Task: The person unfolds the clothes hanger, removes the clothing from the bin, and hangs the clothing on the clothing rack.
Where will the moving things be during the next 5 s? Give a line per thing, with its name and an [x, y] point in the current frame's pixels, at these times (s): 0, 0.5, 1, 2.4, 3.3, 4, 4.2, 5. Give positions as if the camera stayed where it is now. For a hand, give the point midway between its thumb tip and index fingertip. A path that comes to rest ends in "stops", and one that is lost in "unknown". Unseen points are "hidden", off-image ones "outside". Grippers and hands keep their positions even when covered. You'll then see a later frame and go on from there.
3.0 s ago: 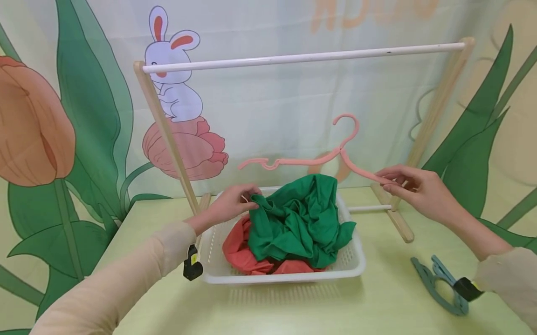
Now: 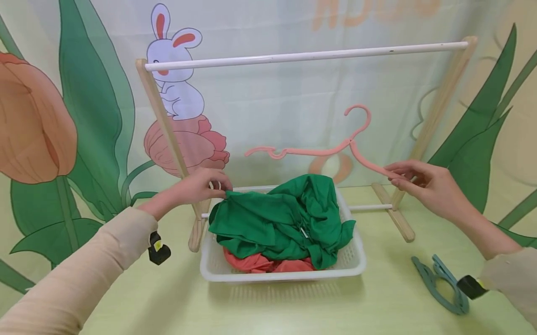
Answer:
green T-shirt: [285, 223] [283, 223] [283, 223] [282, 224] [258, 212] [253, 214] stops
left hand: [233, 193] [228, 199] [265, 196] [278, 193] [235, 149] [233, 146] [234, 153] [233, 154]

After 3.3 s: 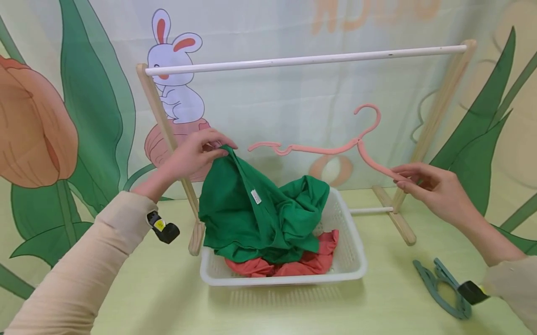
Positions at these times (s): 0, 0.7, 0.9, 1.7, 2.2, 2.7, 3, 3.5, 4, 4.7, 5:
pink folding hanger: [358, 140] [356, 144] [354, 146] [349, 142] [349, 146] [345, 149] [345, 150] [344, 153] [339, 153] [315, 155] [305, 159]
left hand: [235, 152] [233, 149] [235, 157] [233, 157] [233, 158] [236, 162] [238, 164] [236, 163] [241, 169] [255, 163] [260, 162]
right hand: [387, 178] [385, 182] [383, 184] [379, 178] [381, 180] [379, 181] [378, 181] [378, 183] [373, 183] [351, 185] [344, 186]

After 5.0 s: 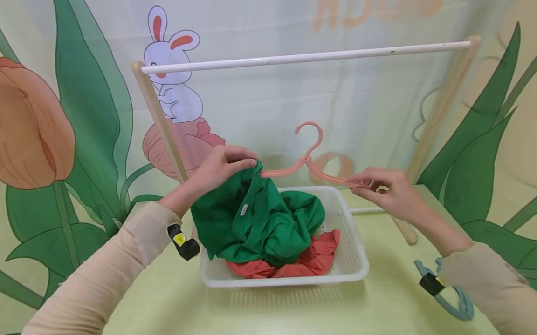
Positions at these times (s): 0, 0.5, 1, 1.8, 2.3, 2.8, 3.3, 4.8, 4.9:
pink folding hanger: [305, 158] [308, 152] [297, 157] [290, 151] [292, 145] [280, 152] [287, 146] [257, 146] [257, 147]
left hand: [259, 162] [253, 162] [256, 161] [271, 161] [264, 161] [267, 162] [255, 163] [241, 164] [241, 164]
right hand: [345, 186] [346, 180] [336, 185] [329, 180] [332, 175] [321, 180] [327, 176] [281, 205] [277, 213]

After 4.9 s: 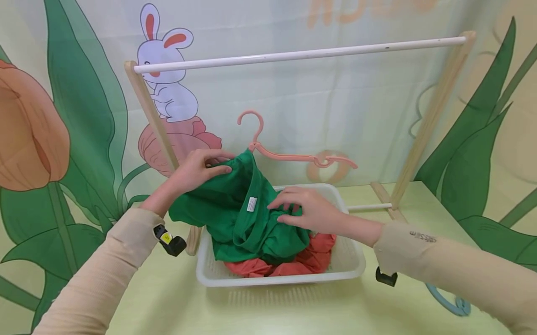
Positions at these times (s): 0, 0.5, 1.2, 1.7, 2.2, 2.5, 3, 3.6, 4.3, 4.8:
pink folding hanger: [253, 145] [254, 147] [244, 139] [245, 141] [248, 139] [250, 138] [251, 139] [252, 141] [246, 143] [239, 138]
left hand: [237, 163] [237, 165] [230, 161] [229, 161] [232, 159] [233, 158] [234, 158] [235, 160] [231, 162] [226, 160]
right hand: [274, 212] [274, 230] [308, 194] [319, 193] [312, 195] [304, 193] [281, 228] [272, 240] [289, 234] [308, 213]

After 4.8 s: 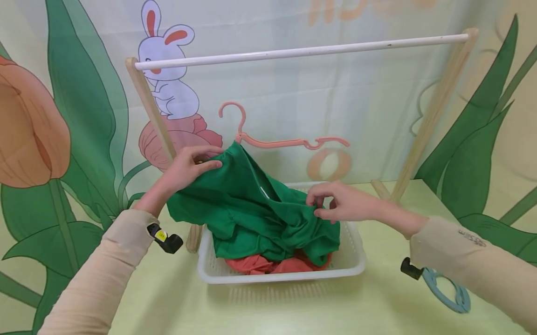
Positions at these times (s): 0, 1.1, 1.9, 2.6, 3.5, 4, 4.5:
pink folding hanger: [240, 136] [241, 137] [237, 144] [242, 148] [252, 140] [263, 138] [264, 136]
green T-shirt: [252, 205] [264, 198] [272, 199] [272, 200] [278, 201] [283, 200] [284, 200]
left hand: [227, 157] [226, 160] [223, 166] [226, 167] [235, 161] [243, 158] [242, 155]
right hand: [309, 210] [338, 179] [355, 172] [353, 165] [330, 151] [311, 145] [312, 152]

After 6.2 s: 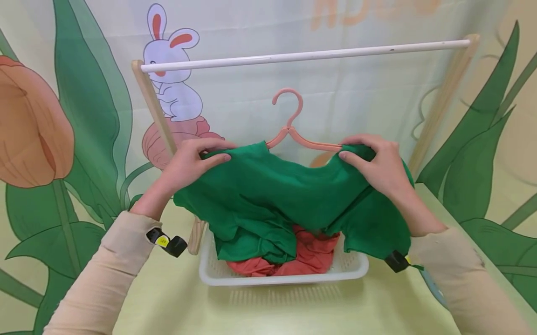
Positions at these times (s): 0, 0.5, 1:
pink folding hanger: [289, 128] [298, 118] [304, 111]
green T-shirt: [289, 195] [292, 188] [295, 185]
left hand: [236, 153] [225, 149] [221, 148]
right hand: [335, 149] [344, 143] [352, 137]

